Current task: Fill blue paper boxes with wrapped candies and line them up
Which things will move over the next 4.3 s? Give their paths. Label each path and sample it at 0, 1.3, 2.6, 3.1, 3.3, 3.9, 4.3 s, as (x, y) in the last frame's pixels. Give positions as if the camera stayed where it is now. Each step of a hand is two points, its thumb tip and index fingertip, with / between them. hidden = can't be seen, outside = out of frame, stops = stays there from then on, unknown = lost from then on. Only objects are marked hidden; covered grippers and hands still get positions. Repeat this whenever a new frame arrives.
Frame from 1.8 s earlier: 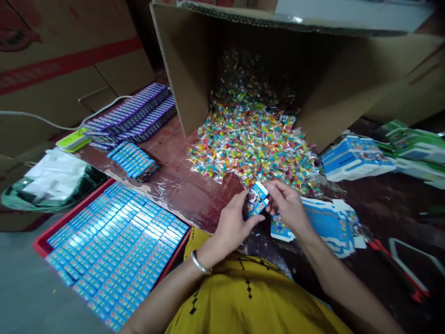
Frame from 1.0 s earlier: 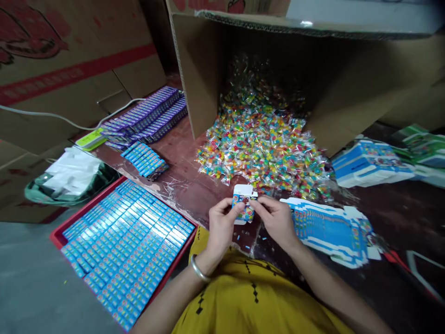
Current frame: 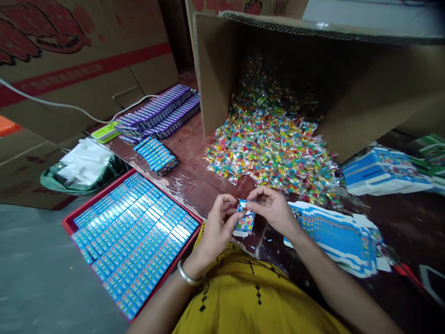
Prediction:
small blue paper box: (245, 218) (236, 199) (243, 211) (243, 212) (242, 209) (235, 208) (181, 172)
left hand: (244, 213)/(237, 204) (232, 207)/(230, 197) (246, 215)/(240, 200) (243, 211)/(233, 195) (242, 212)/(236, 193) (236, 206)/(230, 190) (186, 176)/(183, 173)
right hand: (247, 204)/(252, 202) (263, 181)/(260, 176) (246, 201)/(242, 199) (241, 198)/(246, 198) (241, 195)/(245, 194) (237, 226)/(234, 190) (264, 203)/(263, 183)

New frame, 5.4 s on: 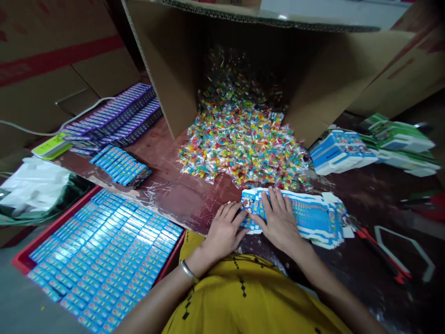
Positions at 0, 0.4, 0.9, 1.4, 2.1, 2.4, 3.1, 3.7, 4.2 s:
small blue paper box: (250, 210) (250, 211) (250, 209) (235, 197) (232, 219) (220, 203) (221, 209) (216, 220) (215, 222)
left hand: (248, 230)/(250, 214) (246, 230)/(249, 217) (252, 230)/(243, 205) (240, 212)/(228, 187) (234, 231)/(240, 214) (222, 210)/(223, 200) (220, 215)/(203, 194) (212, 217)/(209, 205) (212, 218)/(206, 203)
right hand: (254, 214)/(261, 193) (250, 197)/(250, 191) (254, 189)/(256, 193) (261, 186)/(259, 178) (240, 228)/(238, 227) (230, 199)/(230, 193) (225, 202)/(226, 185) (220, 203)/(220, 201) (213, 201)/(218, 203)

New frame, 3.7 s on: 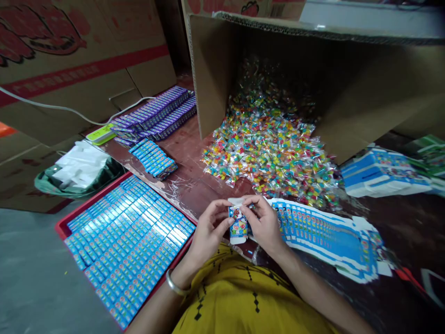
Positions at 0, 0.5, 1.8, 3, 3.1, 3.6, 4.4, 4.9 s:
small blue paper box: (238, 223) (236, 225) (229, 200) (235, 212) (235, 214) (234, 215) (220, 204) (164, 171)
left hand: (235, 219)/(232, 207) (234, 221)/(230, 204) (231, 213)/(229, 207) (237, 212)/(233, 198) (235, 211)/(227, 197) (234, 214)/(229, 198) (220, 206)/(217, 202) (167, 173)/(161, 167)
right hand: (244, 206)/(244, 205) (237, 203)/(241, 207) (261, 174)/(264, 169) (239, 196)/(241, 193) (238, 196)/(241, 188) (234, 197)/(239, 199) (225, 221)/(225, 184) (254, 207)/(258, 183)

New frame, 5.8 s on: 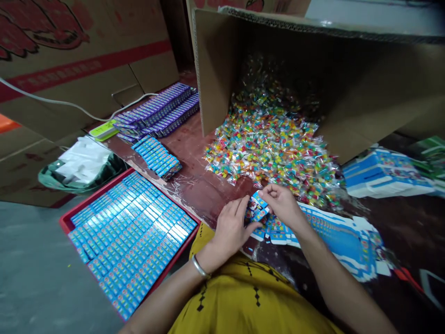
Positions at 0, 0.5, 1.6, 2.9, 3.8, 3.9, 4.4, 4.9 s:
small blue paper box: (258, 207) (246, 218) (242, 217) (236, 222) (239, 203) (245, 205) (239, 201) (241, 213)
candy in clear wrapper: hidden hidden hidden hidden (275, 171) (263, 176) hidden hidden
left hand: (260, 225)/(251, 197) (250, 227)/(256, 211) (240, 216)/(239, 203) (233, 213)/(231, 203) (240, 212)/(240, 202) (244, 214)/(245, 204) (242, 212)/(231, 187) (243, 215)/(232, 198)
right hand: (259, 191)/(264, 197) (247, 224)/(252, 221) (245, 201)/(245, 204) (234, 212)/(233, 207) (282, 171)/(281, 172) (272, 175)/(272, 176) (250, 196)/(247, 184) (244, 198)/(249, 191)

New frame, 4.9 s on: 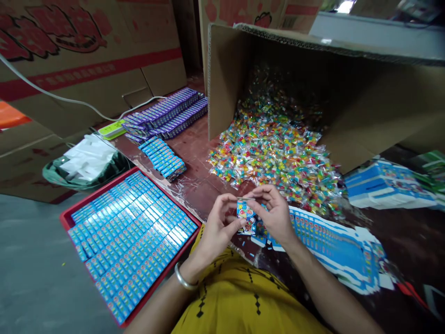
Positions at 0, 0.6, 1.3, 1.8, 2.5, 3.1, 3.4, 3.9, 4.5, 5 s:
small blue paper box: (245, 216) (245, 216) (238, 214) (204, 187) (182, 171) stops
small blue paper box: (260, 232) (260, 232) (260, 232) (260, 232) (260, 232) (258, 218) (257, 219) (258, 212) (244, 210) (241, 214)
left hand: (248, 219)/(237, 202) (245, 222)/(239, 196) (240, 215)/(235, 197) (205, 190)/(200, 189) (220, 199)/(215, 188) (257, 239)/(265, 228) (257, 240)/(262, 233) (262, 229)/(252, 200) (251, 224)/(252, 205) (242, 213)/(245, 211)
right hand: (250, 201)/(254, 195) (245, 199)/(249, 203) (241, 230)/(238, 197) (249, 216)/(253, 184) (299, 234)/(316, 216) (278, 226)/(288, 205) (260, 204)/(258, 200) (264, 194)/(265, 202) (254, 219)/(246, 205) (248, 215)/(249, 203)

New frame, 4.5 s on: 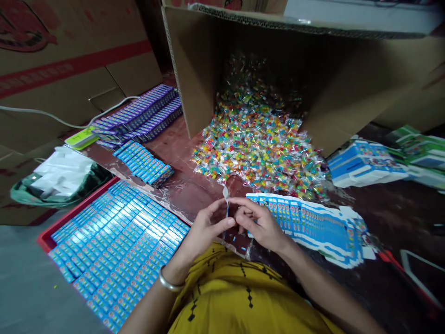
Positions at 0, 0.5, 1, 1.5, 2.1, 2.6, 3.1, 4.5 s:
small blue paper box: (227, 208) (225, 211) (229, 212) (229, 220) (225, 221) (225, 224) (214, 215) (215, 202)
left hand: (236, 221)/(236, 201) (226, 211)/(230, 208) (225, 212)/(218, 194) (226, 215)/(223, 202) (223, 217)/(215, 203) (223, 218)/(221, 199) (205, 208)/(196, 205) (217, 212)/(205, 188)
right hand: (237, 216)/(229, 202) (232, 212)/(233, 200) (232, 204)/(231, 190) (230, 200)/(233, 198) (223, 203)/(226, 201) (225, 203)/(229, 207) (230, 182)/(224, 181) (220, 193)/(215, 185)

